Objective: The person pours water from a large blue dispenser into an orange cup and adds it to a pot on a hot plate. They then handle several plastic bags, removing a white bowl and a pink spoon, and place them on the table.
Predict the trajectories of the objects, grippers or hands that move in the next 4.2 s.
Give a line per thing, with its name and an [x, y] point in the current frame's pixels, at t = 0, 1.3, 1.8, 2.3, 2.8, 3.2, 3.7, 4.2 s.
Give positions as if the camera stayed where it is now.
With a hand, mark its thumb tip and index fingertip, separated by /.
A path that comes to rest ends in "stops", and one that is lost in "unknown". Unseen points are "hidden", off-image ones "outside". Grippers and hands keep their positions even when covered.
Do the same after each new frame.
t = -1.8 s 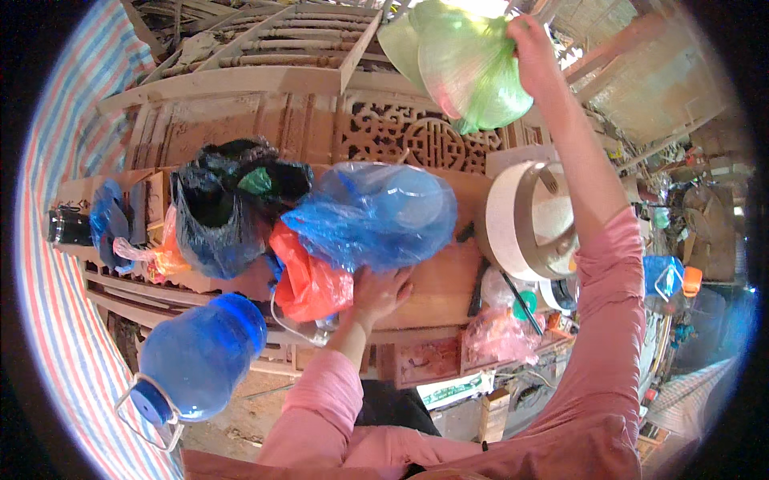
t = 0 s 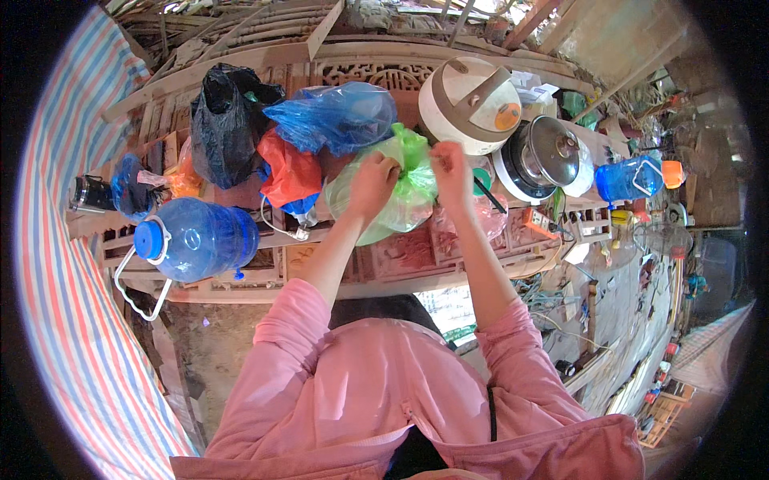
green plastic bag: [387, 190] [371, 189] [377, 192] [386, 184] [311, 211] [387, 186] [372, 196] [380, 193]
stack of white plastic bowls: hidden hidden hidden [394, 161] [398, 198] [339, 273] [268, 214] [273, 167]
left hand: [398, 177]/[398, 167] [292, 173]/[299, 161] [276, 193]/[299, 162] [283, 176]/[299, 141] [294, 239]/[298, 188] [288, 279]/[293, 257] [237, 247]/[258, 219] [237, 219]/[258, 184]
right hand: [428, 162]/[433, 149] [426, 203]/[419, 166] [399, 191]/[400, 149] [412, 180]/[397, 132] [465, 186]/[442, 154] [390, 207]/[385, 191] [379, 174]/[380, 170] [402, 204]/[399, 199]

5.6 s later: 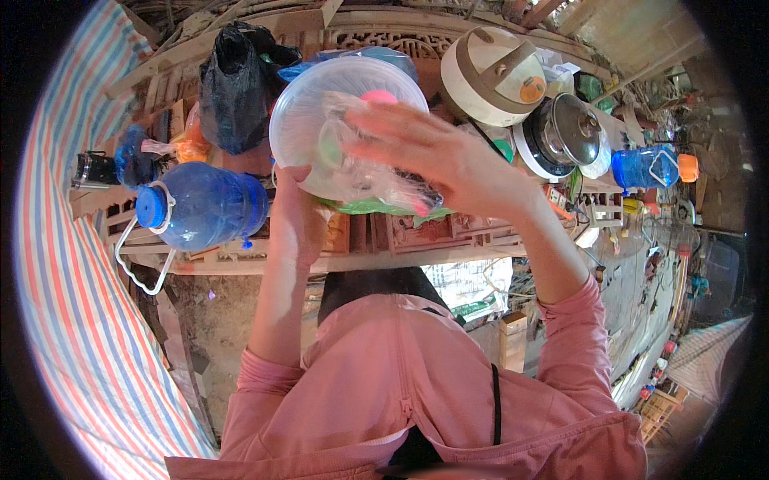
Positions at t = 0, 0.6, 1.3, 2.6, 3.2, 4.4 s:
green plastic bag: [373, 205] [405, 147] [391, 159] [395, 163] [382, 171] [381, 177]
stack of white plastic bowls: [342, 126] [321, 107] [294, 130] [296, 121] [265, 142] [265, 116]
pink plastic spoon: [390, 120] [325, 125] [284, 153] [294, 133] [264, 161] [268, 133]
clear plastic bag of utensils: [367, 162] [276, 162] [230, 204] [249, 170] [232, 192] [230, 171]
left hand: [302, 161]/[315, 141] [263, 172]/[259, 141] [267, 213]/[245, 180] [275, 180]/[273, 152] [216, 208]/[237, 171] [212, 182]/[241, 142]
right hand: [417, 177]/[376, 158] [385, 183]/[374, 180] [432, 149]/[426, 143] [434, 206]/[427, 175] [432, 202]/[422, 195] [351, 269]/[329, 267]

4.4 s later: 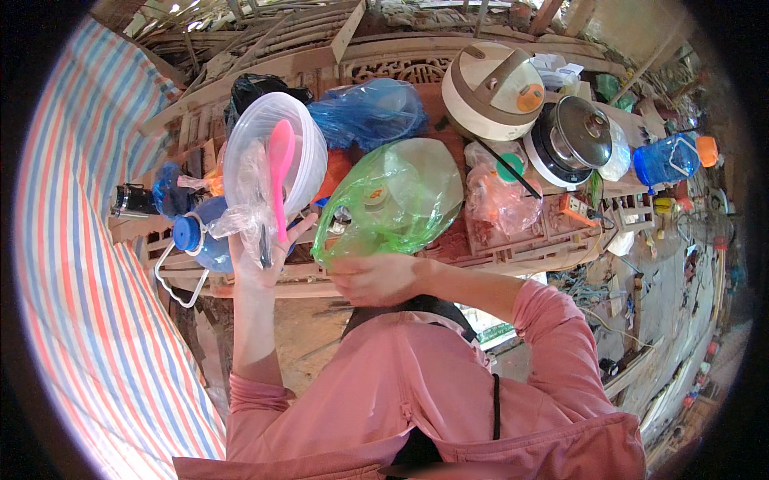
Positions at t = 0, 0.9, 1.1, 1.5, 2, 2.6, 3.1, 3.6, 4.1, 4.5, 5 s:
green plastic bag: [390, 202] [406, 191] [413, 188] stops
stack of white plastic bowls: [275, 156] [298, 184] [309, 187] [335, 193] [339, 195] [353, 230] [358, 255] [355, 251] [327, 268] stops
pink plastic spoon: [279, 170] [309, 200] [322, 201] [347, 207] [343, 209] [360, 240] [366, 263] [360, 255] [332, 275] [334, 275] [339, 275]
clear plastic bag of utensils: [250, 204] [282, 227] [296, 228] [321, 232] [315, 226] [341, 268] [349, 289] [342, 273] [320, 298] [323, 300] [328, 301]
glass pot lid: [585, 131] [585, 131] [585, 131] [585, 131] [585, 131] [585, 131] [585, 131] [582, 133] [608, 112] [598, 120] [582, 132]
left hand: [234, 213]/[258, 179] [266, 226]/[277, 208] [271, 225]/[293, 207] [303, 235]/[315, 219] [302, 219]/[316, 210] [326, 275]/[328, 255] [338, 290]/[345, 265] [350, 262]/[352, 243] [309, 316]/[317, 289] [311, 317]/[318, 293] [317, 317]/[322, 293]
right hand: [367, 289]/[345, 287] [436, 195]/[442, 192] [428, 202]/[436, 185] [426, 219]/[429, 207] [514, 285]/[521, 280] [599, 155]/[601, 152] [572, 126]/[580, 116] [574, 122]/[574, 114] [609, 104]/[606, 92] [599, 112]/[599, 102] [584, 126]/[584, 117]

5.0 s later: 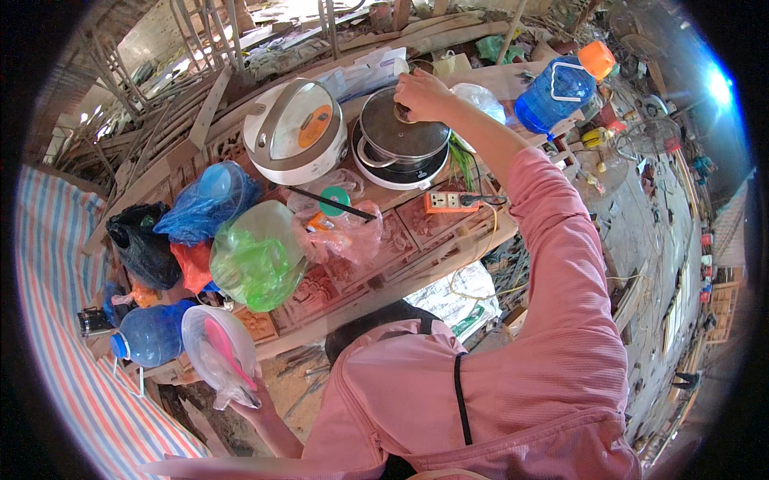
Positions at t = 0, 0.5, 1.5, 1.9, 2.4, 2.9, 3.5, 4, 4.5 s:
stack of white plastic bowls: [219, 347] [218, 343] [218, 343] [209, 328] [214, 317] [220, 306] [224, 301] [260, 257] [423, 290]
pink plastic spoon: [225, 349] [225, 347] [224, 347] [215, 331] [220, 321] [225, 312] [229, 307] [264, 265] [415, 299]
clear plastic bag of utensils: [223, 372] [222, 370] [224, 371] [213, 360] [216, 355] [219, 345] [218, 339] [239, 283] [382, 299]
left hand: [216, 387]/[219, 366] [214, 384]/[218, 362] [212, 384]/[215, 359] [200, 373]/[205, 346] [204, 371]/[208, 336] [210, 359]/[217, 329] [203, 346]/[215, 318] [223, 290]/[241, 268] [375, 298]/[391, 282]
right hand: [411, 114]/[409, 104] [413, 116]/[409, 103] [422, 96]/[423, 80] [406, 204]/[413, 192] [382, 194]/[395, 181] [382, 187]/[386, 182] [388, 188]/[387, 183] [434, 383]/[434, 384] [364, 434]/[364, 431]

